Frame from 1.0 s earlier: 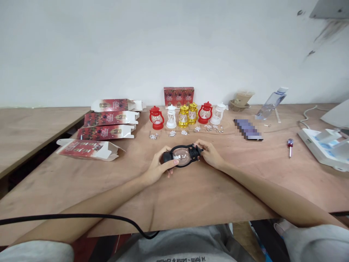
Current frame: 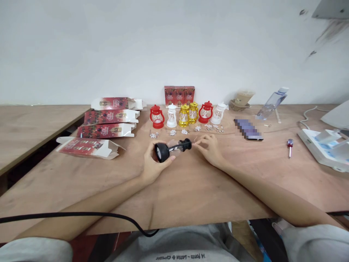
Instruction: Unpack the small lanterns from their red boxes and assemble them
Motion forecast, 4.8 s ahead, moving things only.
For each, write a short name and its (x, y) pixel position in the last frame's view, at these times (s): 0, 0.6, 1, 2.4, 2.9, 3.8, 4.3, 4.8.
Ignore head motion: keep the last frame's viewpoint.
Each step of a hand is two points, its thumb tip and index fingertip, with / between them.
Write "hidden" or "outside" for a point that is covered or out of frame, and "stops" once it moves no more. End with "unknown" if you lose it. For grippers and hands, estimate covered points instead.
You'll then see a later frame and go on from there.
black lantern: (172, 149) (166, 155) (165, 158) (159, 147) (152, 141) (156, 146) (162, 151) (162, 153)
left hand: (175, 155)/(165, 146) (176, 160)/(178, 151) (176, 164)/(183, 157) (169, 149)/(167, 140) (159, 142)/(155, 133) (165, 146)/(162, 136) (173, 154)/(171, 143) (173, 154)/(172, 144)
right hand: (194, 143)/(196, 147) (183, 165)/(183, 164) (182, 166)/(181, 167) (178, 162)/(178, 164) (171, 153)/(171, 154) (180, 153)/(180, 152) (170, 158)/(172, 159) (171, 159)/(170, 157)

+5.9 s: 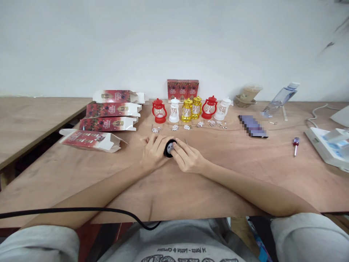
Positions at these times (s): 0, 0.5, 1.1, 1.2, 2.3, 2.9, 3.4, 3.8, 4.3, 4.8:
left hand: (172, 146)/(172, 138) (172, 147)/(174, 141) (173, 148)/(174, 142) (175, 149)/(173, 140) (178, 152)/(174, 143) (175, 150)/(173, 142) (170, 142)/(166, 134) (175, 148)/(176, 141) stops
right hand: (175, 156)/(169, 153) (174, 157)/(173, 156) (176, 155)/(174, 154) (176, 155)/(173, 150) (173, 157)/(173, 146) (176, 156)/(173, 156) (184, 143)/(184, 143) (177, 151)/(178, 149) stops

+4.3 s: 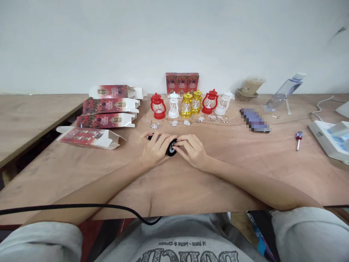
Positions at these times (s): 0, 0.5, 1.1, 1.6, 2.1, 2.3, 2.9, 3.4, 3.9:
right hand: (175, 147)/(176, 146) (176, 147)/(175, 145) (176, 148)/(175, 146) (176, 147)/(175, 148) (179, 145)/(178, 145) (181, 141)/(181, 142) (183, 139)/(182, 141) (178, 146)/(177, 148) (183, 139)/(185, 141)

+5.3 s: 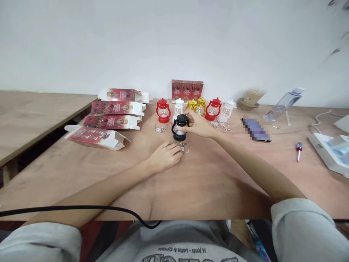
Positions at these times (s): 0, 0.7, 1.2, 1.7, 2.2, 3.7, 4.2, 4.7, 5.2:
red lantern box: (177, 90) (176, 91) (176, 92) (189, 113) (180, 143) (172, 138) (178, 152) (185, 161) (204, 163)
bronze lantern: hidden hidden hidden hidden hidden (219, 130) (214, 138) (214, 143) (214, 143)
left hand: (181, 155)/(179, 155) (182, 159)/(181, 158) (182, 158)/(180, 159) (166, 136)/(164, 124) (164, 136)/(169, 139) (153, 135)/(155, 126) (159, 132)/(169, 134) (177, 182)/(166, 147) (196, 197)/(189, 157)

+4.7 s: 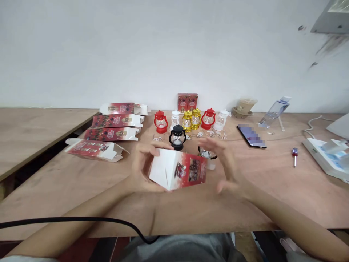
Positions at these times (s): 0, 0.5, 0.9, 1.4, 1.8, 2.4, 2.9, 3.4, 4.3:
red lantern box: (179, 170) (194, 172) (207, 158) (195, 135) (191, 136) (194, 144) (190, 122) (145, 98) (126, 103)
left hand: (172, 191)/(160, 157) (187, 206)/(179, 167) (179, 178)/(175, 162) (176, 137)/(181, 128) (173, 136)/(179, 130) (160, 140)/(179, 139) (167, 136)/(179, 125) (126, 103)/(137, 89) (131, 91)/(125, 96)
right hand: (212, 187)/(208, 141) (201, 186)/(214, 160) (210, 167)/(221, 153) (205, 142)/(197, 122) (200, 142)/(191, 120) (206, 137)/(192, 125) (195, 128)/(184, 126) (171, 105)/(158, 96) (207, 111)/(209, 111)

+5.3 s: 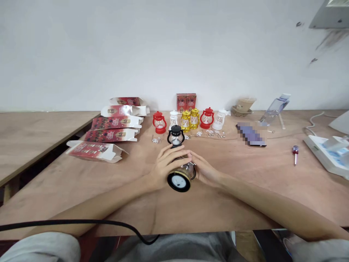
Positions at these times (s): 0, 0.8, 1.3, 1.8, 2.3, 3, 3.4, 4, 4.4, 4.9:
bronze lantern: (181, 173) (181, 175) (183, 183) (185, 185) (189, 203) (181, 179) (179, 173) (176, 168) (177, 168) (173, 162)
thin wire lantern handle: hidden hidden (191, 160) (197, 161) (193, 176) (189, 150) (195, 151) stops
left hand: (182, 169)/(191, 160) (183, 179)/(194, 182) (186, 192)/(191, 194) (188, 197)/(192, 198) (192, 219)/(194, 220) (183, 181)/(189, 179) (179, 169)/(185, 164) (183, 171)/(182, 159) (182, 168)/(182, 158) (177, 162)/(178, 154)

